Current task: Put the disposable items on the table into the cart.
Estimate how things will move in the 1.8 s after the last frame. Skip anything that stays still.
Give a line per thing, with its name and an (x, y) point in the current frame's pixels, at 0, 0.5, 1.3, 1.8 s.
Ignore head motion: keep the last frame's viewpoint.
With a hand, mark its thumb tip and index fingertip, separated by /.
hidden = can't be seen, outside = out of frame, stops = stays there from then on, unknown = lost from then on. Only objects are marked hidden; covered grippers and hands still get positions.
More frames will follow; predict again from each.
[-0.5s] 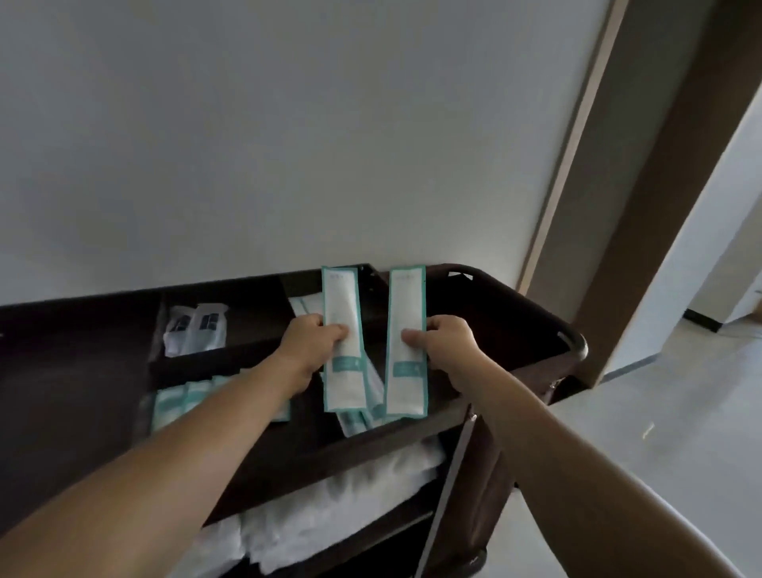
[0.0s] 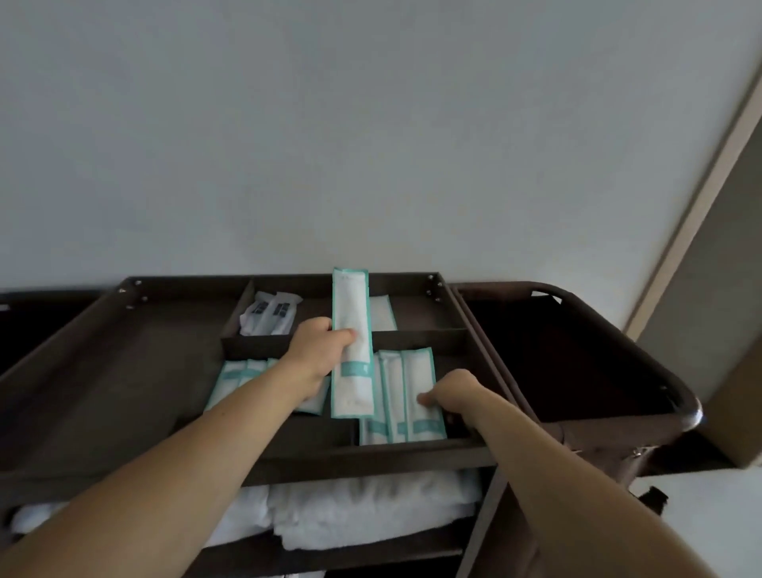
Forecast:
long white packet with teal edges: (351, 343) (364, 350) (446, 387) (441, 393)
left hand: (355, 333)/(350, 340) (365, 337)/(364, 338) (393, 339)/(398, 349) (365, 344)/(372, 348)
right hand: (416, 401)/(436, 400) (418, 403)/(439, 395) (438, 389)/(454, 385) (448, 398)/(458, 397)

